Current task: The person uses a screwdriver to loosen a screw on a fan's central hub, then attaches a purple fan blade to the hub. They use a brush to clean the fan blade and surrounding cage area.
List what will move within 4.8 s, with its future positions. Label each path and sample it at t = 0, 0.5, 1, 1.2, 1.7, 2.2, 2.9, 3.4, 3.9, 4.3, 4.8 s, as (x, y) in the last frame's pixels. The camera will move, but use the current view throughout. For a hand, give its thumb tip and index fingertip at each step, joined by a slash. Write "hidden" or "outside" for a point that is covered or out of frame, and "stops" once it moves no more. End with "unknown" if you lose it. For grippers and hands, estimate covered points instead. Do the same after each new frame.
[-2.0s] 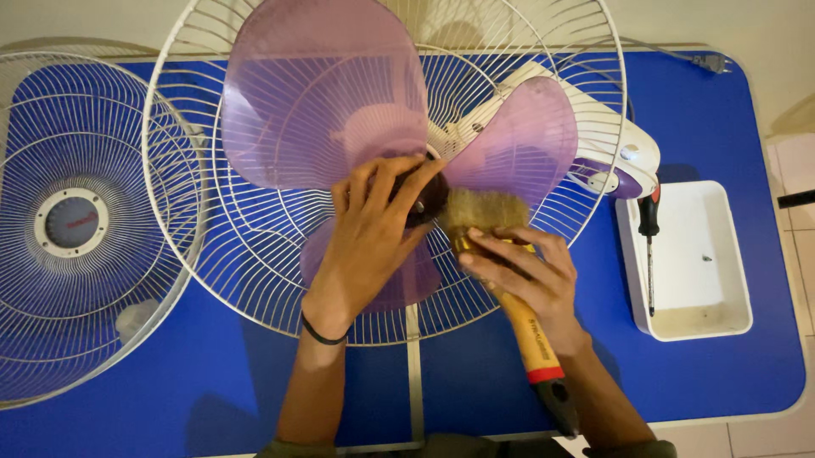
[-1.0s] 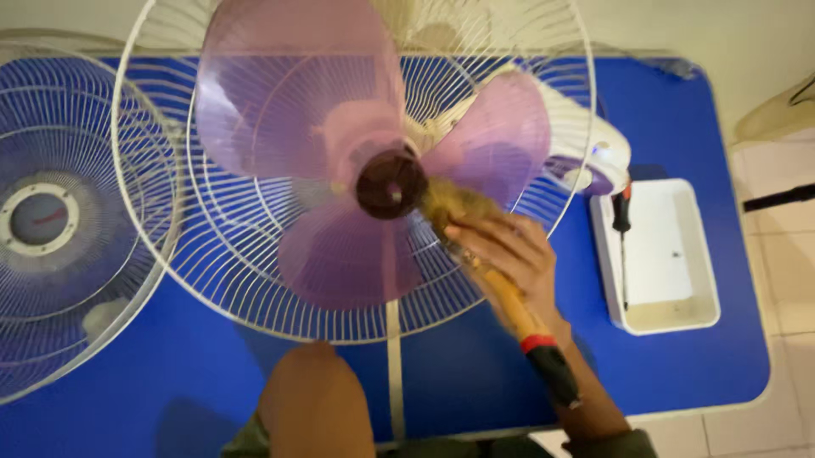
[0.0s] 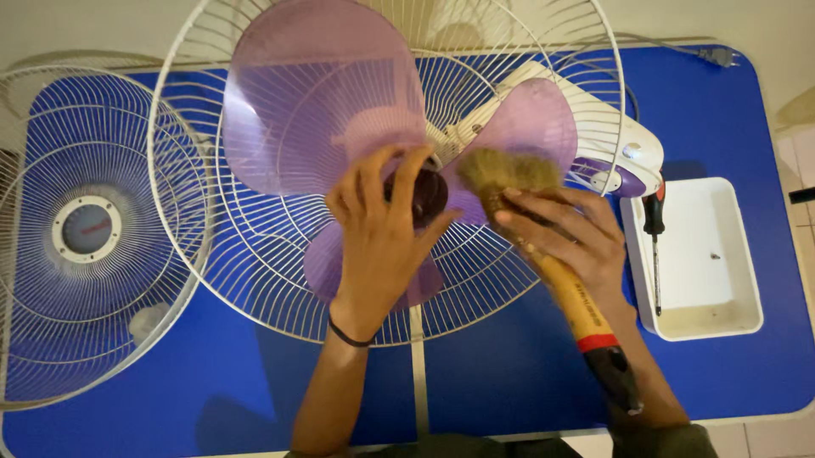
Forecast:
wooden-handled paint brush: (550, 265) (525, 284) (585, 213) (593, 204) (613, 215) (614, 212) (632, 210) (566, 282) (541, 272) (569, 261) (562, 251)
left hand: (460, 212)/(426, 148) (444, 220)/(434, 162) (446, 218)/(451, 164) (446, 212)/(453, 165) (446, 217)/(456, 172) (447, 217)/(455, 171) (446, 212)/(455, 168) (444, 212)/(455, 165) (441, 219)/(455, 164) (433, 226)/(449, 166) (431, 227)/(447, 168)
right hand: (509, 234)/(501, 208) (489, 263)/(466, 237) (536, 180)/(532, 156) (548, 169)/(544, 144) (566, 193)/(557, 156) (561, 190)/(559, 154) (585, 162)/(615, 122) (535, 240)/(556, 215) (514, 228)/(525, 208) (534, 213)/(539, 199) (518, 200)/(517, 181)

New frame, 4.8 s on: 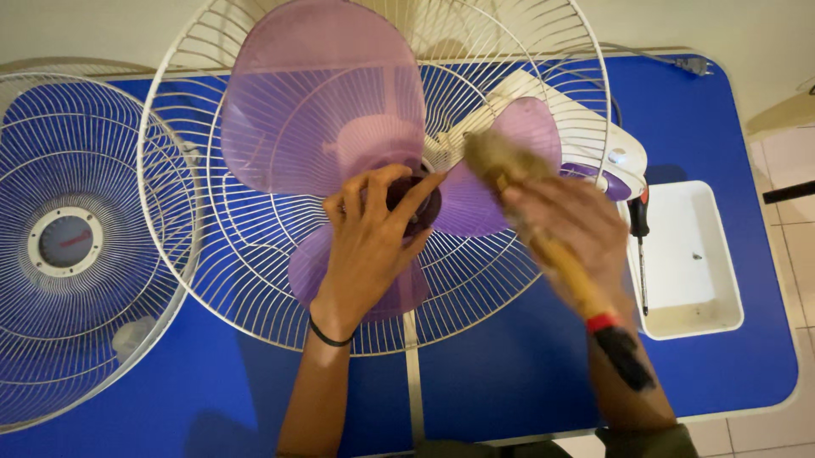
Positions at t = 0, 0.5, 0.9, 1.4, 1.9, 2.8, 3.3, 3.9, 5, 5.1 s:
wooden-handled paint brush: (555, 257) (523, 281) (523, 279) (474, 321) (541, 281) (533, 287) (538, 288) (519, 304) (588, 224) (613, 207)
left hand: (427, 237)/(441, 178) (428, 242)/(437, 174) (425, 239)/(440, 176) (432, 228)/(441, 176) (446, 232)/(439, 178) (443, 232)/(437, 180) (444, 233)/(444, 180) (431, 228)/(442, 179) (445, 230)/(438, 180) (443, 228)/(441, 180)
right hand: (512, 208)/(510, 191) (488, 261)/(466, 243) (493, 258)/(471, 236) (452, 300)/(433, 281) (501, 257)/(487, 245) (507, 254)/(511, 235) (512, 249)/(527, 237) (480, 270)/(482, 252) (517, 211)/(530, 171) (538, 187)/(558, 143)

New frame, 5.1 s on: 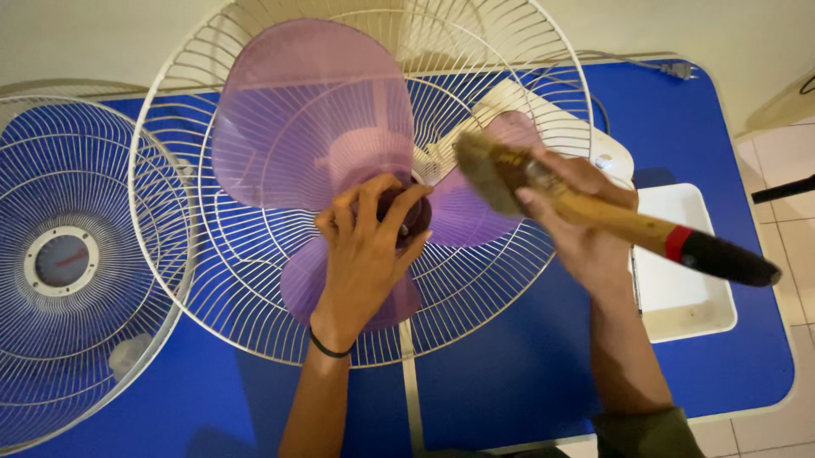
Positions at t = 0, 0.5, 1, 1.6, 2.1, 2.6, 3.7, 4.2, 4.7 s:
wooden-handled paint brush: (596, 212) (550, 257) (514, 298) (478, 334) (539, 323) (551, 312) (541, 264) (544, 231) (512, 293)
left hand: (431, 238)/(427, 190) (433, 237)/(427, 190) (431, 235)/(425, 187) (426, 234)/(428, 188) (429, 262)/(435, 233) (427, 233)/(410, 176) (429, 238)/(430, 185) (426, 250)/(425, 183) (423, 243)/(425, 178)
right hand: (522, 194)/(539, 151) (519, 224)/(532, 201) (485, 254)/(497, 244) (446, 302)/(436, 285) (485, 295)/(497, 268) (498, 280)/(513, 252) (488, 215)/(487, 198) (516, 180)/(510, 159) (469, 256)/(455, 236)

